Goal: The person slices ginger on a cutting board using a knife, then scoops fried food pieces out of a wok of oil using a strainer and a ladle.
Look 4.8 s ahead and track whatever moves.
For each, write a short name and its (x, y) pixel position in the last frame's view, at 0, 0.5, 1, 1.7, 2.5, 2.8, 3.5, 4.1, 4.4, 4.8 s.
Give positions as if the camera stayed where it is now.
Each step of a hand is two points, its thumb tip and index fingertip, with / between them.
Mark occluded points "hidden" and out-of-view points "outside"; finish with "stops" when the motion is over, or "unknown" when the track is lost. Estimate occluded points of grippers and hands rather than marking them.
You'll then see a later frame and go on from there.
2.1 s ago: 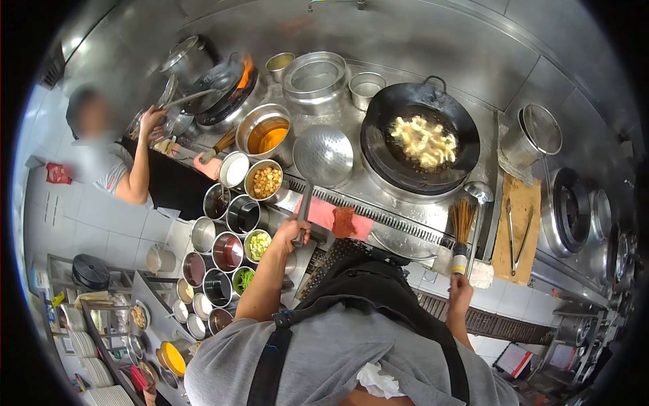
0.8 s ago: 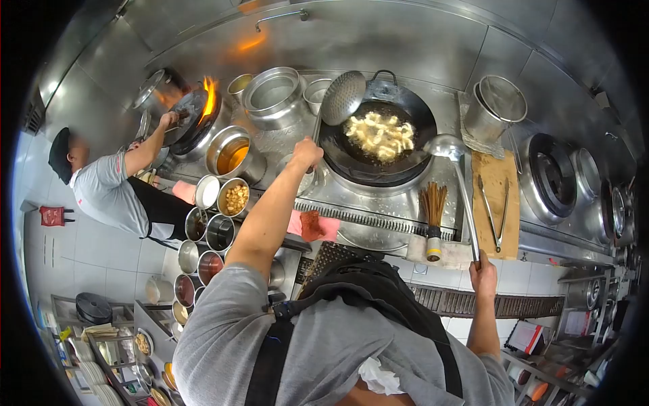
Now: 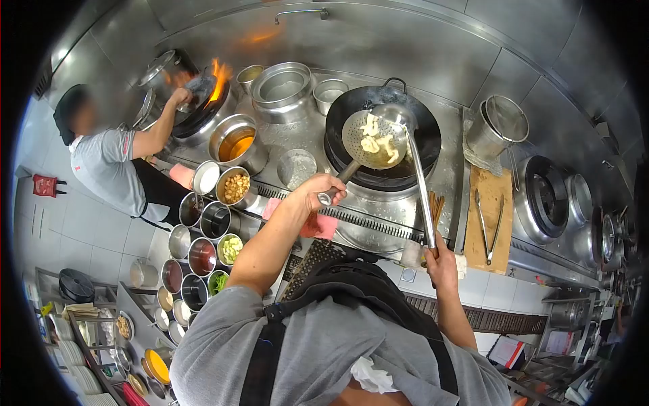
perforated metal skimmer: (373, 139) (373, 142) (363, 141) (364, 141) (363, 145) (363, 139) (362, 140) (365, 143) (370, 136) (356, 87)
long metal ladle with wooden handle: (420, 175) (417, 177) (424, 178) (408, 180) (399, 176) (410, 153) (396, 187) (403, 175) (399, 183) (439, 196)
left hand: (344, 184)/(342, 185) (346, 189)/(346, 191) (346, 186)/(344, 188) (346, 188)/(343, 190) (347, 191)/(345, 192) (349, 186)/(348, 187) (347, 182)/(345, 183) (346, 188)/(344, 190) (349, 182)/(347, 185) (317, 148)/(312, 133)
right hand: (428, 251)/(433, 234) (422, 251)/(430, 233) (432, 260)/(439, 243) (418, 254)/(425, 235) (405, 227)/(413, 211) (413, 235)/(422, 217) (407, 237)/(414, 221) (411, 227)/(419, 212) (406, 237)/(411, 227) (440, 257)/(448, 241)

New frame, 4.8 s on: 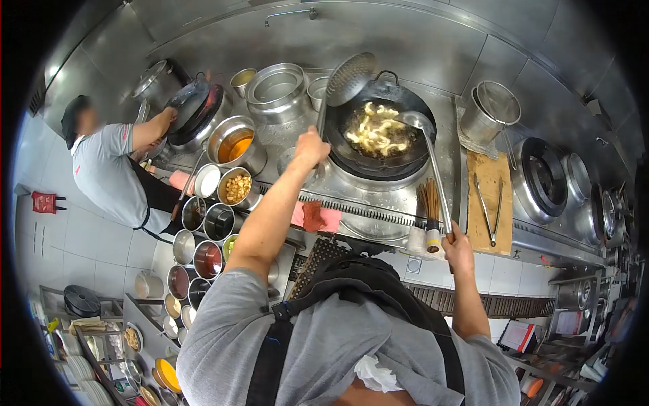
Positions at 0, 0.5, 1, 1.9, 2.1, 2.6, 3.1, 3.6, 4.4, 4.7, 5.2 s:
perforated metal skimmer: (350, 79) (361, 122) (374, 135) (370, 138) (370, 130) (372, 130) (364, 105) (346, 90) (382, 117) (370, 127) (361, 130)
long metal ladle with wooden handle: (439, 179) (429, 187) (416, 171) (410, 177) (419, 158) (418, 148) (424, 180) (452, 169) (429, 154) (411, 151) (401, 154)
battered fried food pieces: (377, 130) (381, 132) (382, 131) (382, 128) (376, 125) (377, 136) (379, 136) (383, 127) (394, 127) (381, 125) (373, 129)
left hand: (317, 140)/(310, 127) (338, 161)/(338, 162) (344, 173)/(342, 175) (349, 176)/(346, 178) (346, 174)/(344, 176) (349, 175)/(346, 176) (344, 159)/(344, 160) (326, 129)/(320, 126) (358, 162)/(357, 163) (350, 168)/(348, 170) (346, 171)/(344, 173)
right hand: (446, 239)/(451, 222) (453, 236)/(455, 222) (429, 234)/(434, 217) (424, 227)/(428, 209) (427, 224)/(434, 207) (425, 220)/(431, 201) (435, 244)/(441, 228) (470, 217)/(472, 204) (443, 216)/(445, 203) (421, 200)/(427, 185) (414, 205)/(421, 189)

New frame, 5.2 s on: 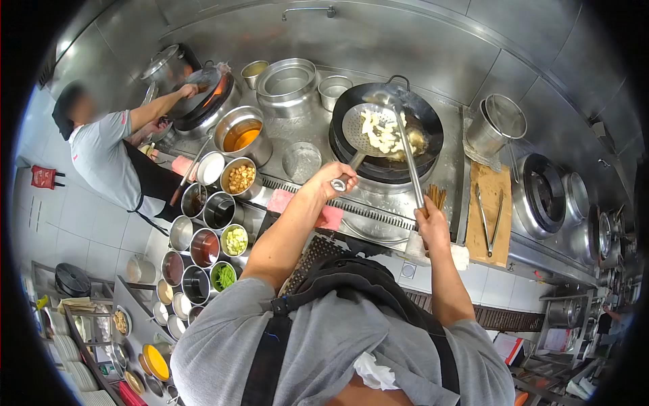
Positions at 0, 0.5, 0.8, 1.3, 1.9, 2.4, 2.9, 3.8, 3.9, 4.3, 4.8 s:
perforated metal skimmer: (372, 130) (372, 126) (377, 123) (375, 123) (363, 104) (366, 81) (380, 118) (370, 124) (369, 124) (372, 122) (376, 123)
long metal ladle with wooden handle: (410, 157) (420, 159) (415, 159) (416, 156) (422, 177) (453, 187) (433, 176) (418, 149) (420, 142) (425, 156) (427, 160)
left hand: (354, 169)/(351, 171) (355, 166)/(354, 168) (358, 166)/(357, 167) (357, 165)/(356, 166) (350, 156)/(349, 155) (334, 121)/(329, 116) (352, 149)/(350, 151) (349, 163)/(347, 165) (348, 164)/(347, 165) (351, 161)/(350, 164) (354, 159)/(354, 160)
right hand: (419, 209)/(426, 193) (429, 216)/(435, 202) (425, 210)/(431, 193) (425, 215)/(432, 199) (430, 233)/(435, 219) (470, 242)/(474, 225) (444, 225)/(447, 211) (431, 203)/(437, 187) (432, 206)/(438, 190) (434, 210)/(441, 195) (436, 216)/(442, 200)

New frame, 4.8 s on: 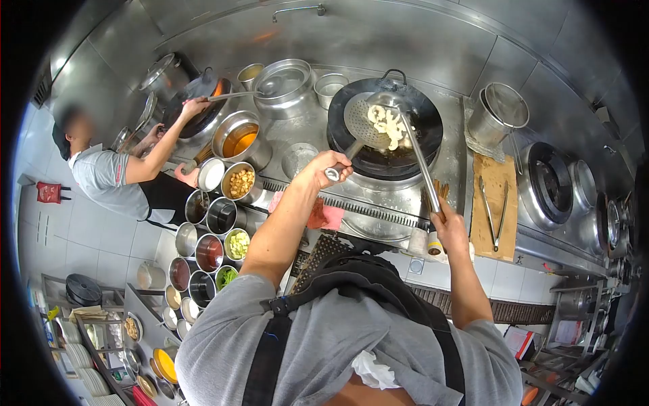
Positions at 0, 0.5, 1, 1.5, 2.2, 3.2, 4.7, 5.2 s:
perforated metal skimmer: (372, 120) (358, 94) (340, 88) (300, 159) stops
long metal ladle with wooden handle: (420, 157) (427, 167) (435, 159) (450, 170) (450, 215) (447, 225) stops
left hand: (348, 159)/(348, 160) (334, 154)/(333, 148) (314, 166)/(306, 146) (282, 208)/(282, 209) (366, 181)/(366, 158) (324, 332)/(319, 328) (451, 391)/(448, 391) unknown
right hand: (435, 213)/(441, 197) (438, 224)/(445, 209) (442, 214)/(448, 200) (444, 219)/(452, 208) (457, 248)/(463, 239) (381, 304)/(380, 298) (445, 291)/(440, 290) outside

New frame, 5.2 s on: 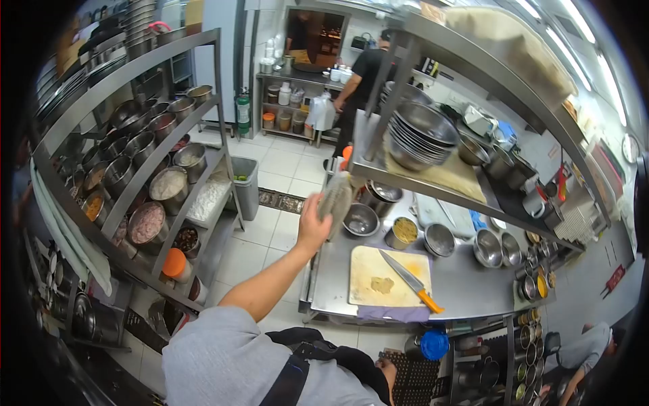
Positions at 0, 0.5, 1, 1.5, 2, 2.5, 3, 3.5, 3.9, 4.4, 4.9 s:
left hand: (328, 213)/(321, 191) (340, 190)/(342, 181) (342, 197)/(342, 194) (345, 200)/(345, 194) (346, 201)/(346, 197) (345, 201)/(344, 195) (343, 196)/(340, 191) (261, 259)/(265, 255) (290, 324)/(290, 322) (344, 351)/(345, 350) (389, 352)/(387, 349)
right hand: (376, 361)/(380, 358) (364, 378)/(370, 371) (347, 386)/(350, 390) (345, 380)/(347, 384) (352, 383)/(355, 385) (355, 380)/(358, 383) (355, 378)/(359, 376) (346, 404)/(346, 402) (373, 402)/(372, 400) outside outside

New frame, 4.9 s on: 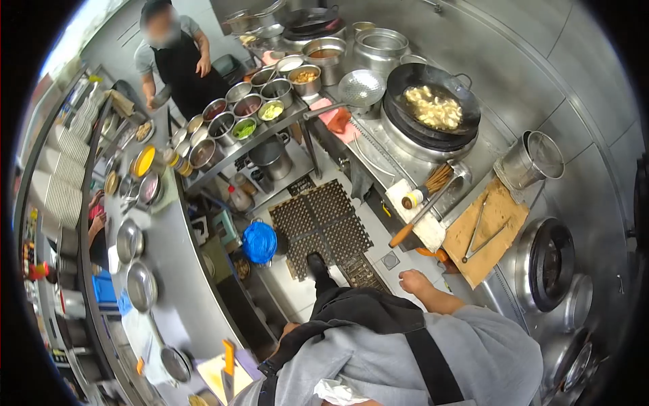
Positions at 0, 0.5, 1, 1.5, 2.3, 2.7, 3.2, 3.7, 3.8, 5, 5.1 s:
fine mesh strainer: (546, 154) (546, 154) (546, 154) (546, 153) (476, 106) (436, 86) (431, 69) (448, 77) (444, 79) (464, 107) (458, 105)
battered fried food pieces: (434, 108) (434, 108) (434, 108) (434, 108) (434, 108) (413, 93) (426, 103) stops
left hand: (297, 328)/(296, 329) (260, 256)/(260, 257) (273, 245)/(276, 244) (268, 220)/(267, 219) (275, 196)/(274, 197) (254, 235)/(254, 234) (266, 221)/(268, 222) unknown
right hand: (402, 280)/(401, 277) (337, 226)/(338, 222) (503, 188)/(505, 192) (519, 172)/(522, 180) (455, 147)/(459, 142) (414, 122)/(415, 119) (430, 134)/(433, 123) (444, 129)/(447, 121) (440, 131)/(442, 122) (440, 143)/(441, 140) (433, 135)/(434, 132)

